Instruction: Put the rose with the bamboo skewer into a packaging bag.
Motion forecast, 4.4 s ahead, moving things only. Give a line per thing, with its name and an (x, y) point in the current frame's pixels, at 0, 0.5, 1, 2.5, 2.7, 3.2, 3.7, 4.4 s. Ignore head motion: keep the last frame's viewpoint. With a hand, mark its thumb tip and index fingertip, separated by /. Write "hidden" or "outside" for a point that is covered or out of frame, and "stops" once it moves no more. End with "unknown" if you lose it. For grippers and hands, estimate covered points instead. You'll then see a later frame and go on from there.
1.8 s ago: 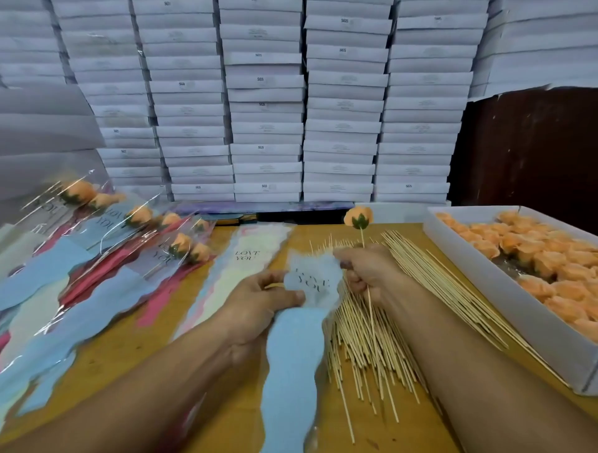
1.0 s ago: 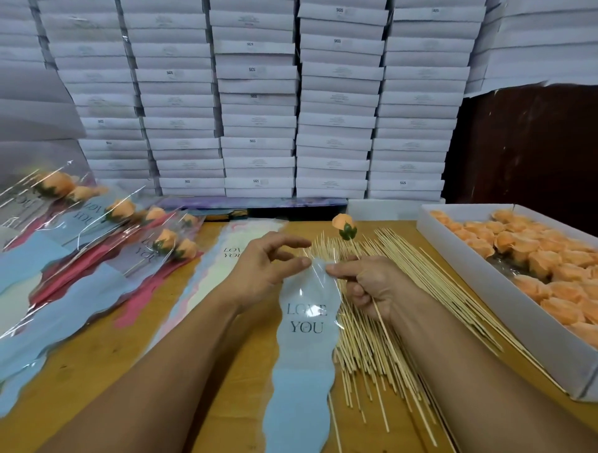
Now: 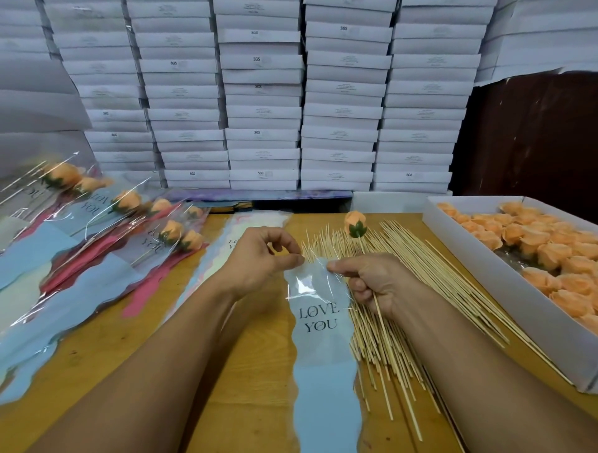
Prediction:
blue LOVE YOU packaging bag: (324, 362) (323, 368) (351, 367) (286, 392) (303, 384) (327, 373) (319, 392) (331, 382)
orange rose on a bamboo skewer: (355, 226) (345, 226) (349, 220) (341, 194) (322, 200) (299, 213) (326, 242) (324, 263)
left hand: (302, 261)/(298, 257) (293, 257)/(299, 253) (296, 256)/(297, 263) (311, 286)/(311, 286) (309, 280)/(307, 280) (312, 258)/(309, 258) (326, 284)/(325, 284) (315, 264)/(314, 264)
right hand: (326, 271)/(329, 273) (320, 275)/(323, 277) (354, 250)/(352, 260) (332, 226)/(320, 230) (314, 238)/(303, 248) (317, 234)/(295, 252) (330, 233)/(320, 228) (328, 226)/(314, 250)

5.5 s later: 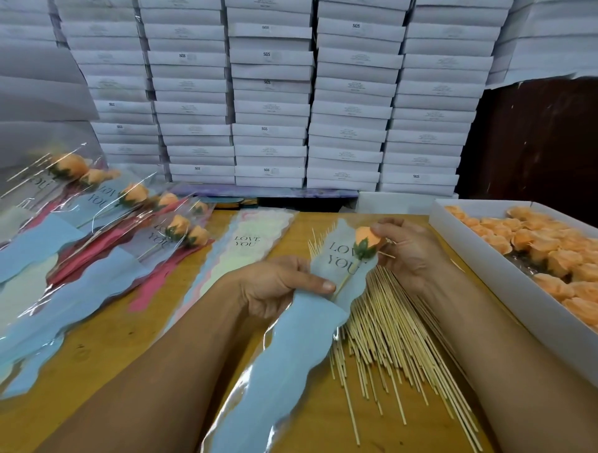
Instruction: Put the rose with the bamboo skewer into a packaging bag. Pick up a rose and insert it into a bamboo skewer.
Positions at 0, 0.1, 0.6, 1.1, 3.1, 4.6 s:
blue LOVE YOU packaging bag: (297, 336) (297, 336) (315, 295) (322, 277) outside outside
orange rose on a bamboo skewer: (366, 243) (364, 242) (266, 196) (313, 193) (86, 167) (87, 171)
left hand: (335, 294)/(346, 293) (330, 298)/(346, 295) (291, 235)/(292, 236) (317, 249)/(306, 269) outside (87, 246)/(68, 245)
right hand: (367, 232)/(374, 224) (367, 227)/(374, 219) (309, 315)/(321, 330) (304, 279)/(310, 294) (310, 263)/(304, 275) (321, 256)/(313, 262)

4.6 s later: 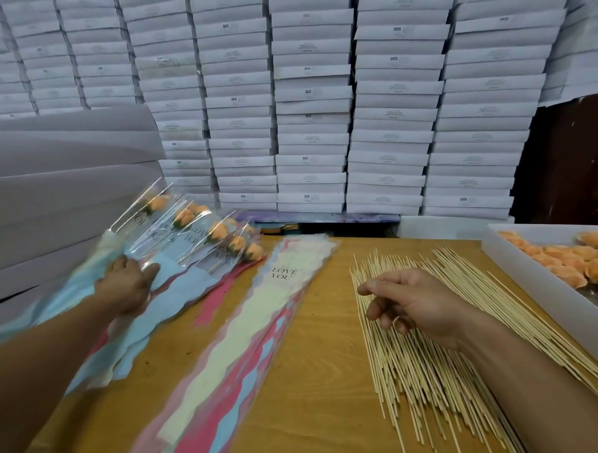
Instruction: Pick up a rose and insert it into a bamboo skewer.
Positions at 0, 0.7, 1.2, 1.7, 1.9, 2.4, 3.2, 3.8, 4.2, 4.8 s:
blue LOVE YOU packaging bag: (89, 276) (205, 235) stops
orange rose head: outside outside outside outside outside outside (471, 275) (407, 266) (405, 265) (399, 263)
left hand: (153, 269)/(137, 268) (222, 212)/(207, 209) (407, 270)/(400, 275) (412, 273)/(403, 268) (419, 274)/(407, 267) (419, 273)/(407, 267) (475, 292)/(454, 260) (413, 268)/(389, 250) (411, 268)/(391, 256) (398, 265)/(383, 251)
right hand: (366, 285)/(358, 291) (410, 255)/(400, 256) (416, 261)/(410, 254) (537, 246)/(539, 250) outside outside (458, 275)/(472, 290) (431, 291)/(446, 293) (435, 292)/(451, 295) (441, 288)/(450, 298)

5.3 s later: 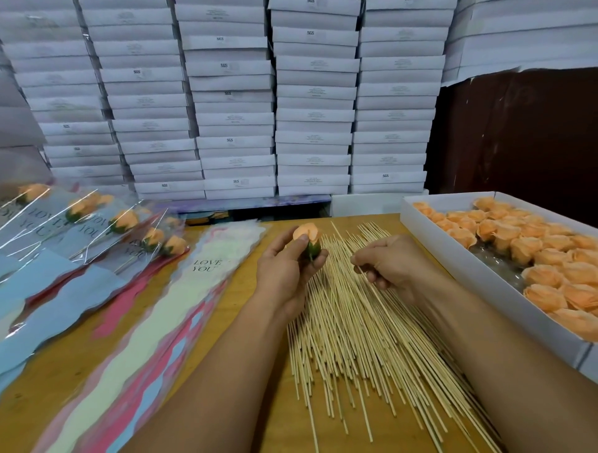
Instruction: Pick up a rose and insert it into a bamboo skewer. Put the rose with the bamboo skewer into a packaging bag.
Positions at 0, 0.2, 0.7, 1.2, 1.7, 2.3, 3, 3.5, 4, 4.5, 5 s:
orange rose head: (306, 237) (305, 235) (287, 222) (284, 211) (281, 210) (281, 211) (297, 223) (308, 220) (308, 223) (356, 213) (364, 211)
bamboo skewer: (388, 308) (396, 316) (366, 332) (365, 328) (362, 326) (362, 327) (368, 325) (370, 316) (371, 314) (377, 327) (379, 326)
pale green LOVE YOU packaging bag: (159, 322) (159, 322) (159, 322) (159, 322) (159, 322) (159, 322) (159, 322) (159, 322) (152, 333) (277, 354) (331, 367)
left hand: (308, 239)/(305, 228) (304, 235)/(301, 228) (288, 221)/(291, 223) (285, 211)/(284, 212) (282, 209)/(282, 211) (286, 212)/(280, 211) (293, 227)/(280, 235) (188, 268)/(184, 276) (197, 273)/(193, 283) (259, 250)/(264, 271) (300, 223)/(265, 239)
right hand: (352, 262)/(353, 265) (359, 254)/(346, 251) (310, 257)/(291, 222) (310, 253)/(289, 218) (309, 255)/(285, 219) (310, 256)/(288, 219) (323, 253)/(304, 252) (333, 251)/(315, 248) (333, 254)/(315, 254) (335, 226)/(331, 236) (328, 254)/(350, 247)

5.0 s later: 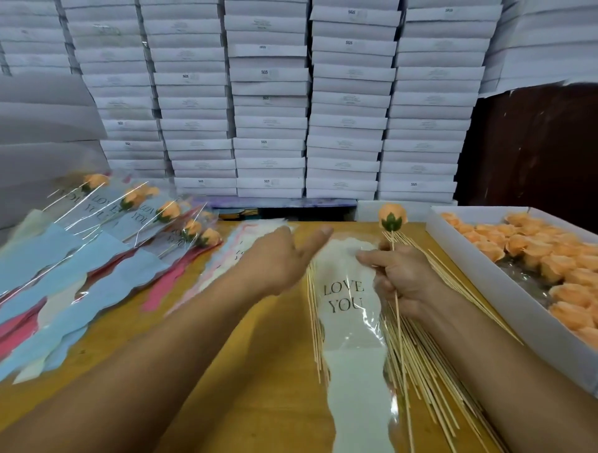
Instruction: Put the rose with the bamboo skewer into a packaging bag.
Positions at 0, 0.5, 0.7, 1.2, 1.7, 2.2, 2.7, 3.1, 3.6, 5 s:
orange rose head: (392, 217) (375, 224) (382, 225) (369, 235) (358, 242) (348, 238) (367, 179) (369, 174) (377, 178) (340, 219)
bamboo skewer: (399, 327) (394, 330) (396, 334) (400, 338) (402, 335) (439, 343) (370, 271) (348, 258) (354, 262) (348, 326)
pale green LOVE YOU packaging bag: (355, 353) (337, 358) (345, 358) (344, 372) (354, 372) (297, 390) (279, 392) (280, 392) (292, 398) (322, 380)
left hand: (332, 224)/(296, 237) (327, 261)/(318, 238) (324, 258)/(323, 246) (321, 257)/(315, 259) (317, 251)/(313, 253) (329, 271)/(320, 268) (343, 304)/(337, 298) (340, 314)/(336, 305) (340, 301)/(334, 294) (337, 267)/(329, 265)
right hand: (354, 255)/(376, 250) (339, 270)/(363, 259) (341, 268)/(368, 258) (337, 281)/(354, 266) (335, 282)/(350, 271) (367, 267)/(360, 272) (365, 211)/(352, 211) (362, 208)/(351, 204) (370, 214)/(360, 211) (347, 241)/(344, 213)

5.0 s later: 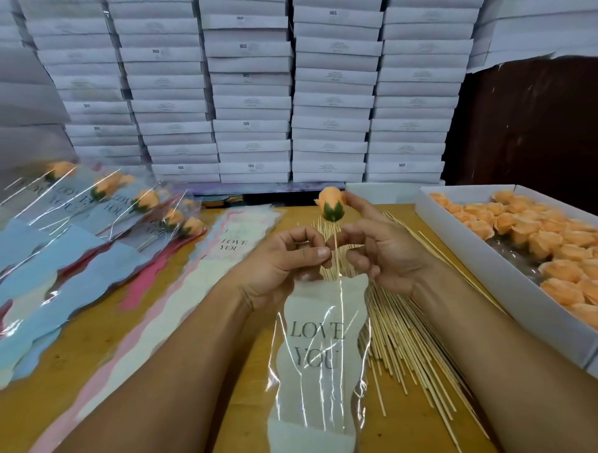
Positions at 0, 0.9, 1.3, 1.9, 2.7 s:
orange rose head: (330, 203) (331, 224) (334, 231) (330, 274) (277, 239)
bamboo skewer: (341, 313) (334, 338) (336, 345) (342, 372) (316, 323)
pale green LOVE YOU packaging bag: (318, 383) (313, 386) (315, 384) (325, 383) (326, 337)
left hand: (328, 254)/(320, 252) (333, 257)/(324, 254) (334, 257)/(321, 252) (325, 246)/(318, 246) (261, 212)/(254, 213)
right hand: (337, 226)/(334, 196) (336, 226)/(335, 214) (342, 219)/(327, 230) (331, 213)/(324, 256) (314, 312)/(324, 324)

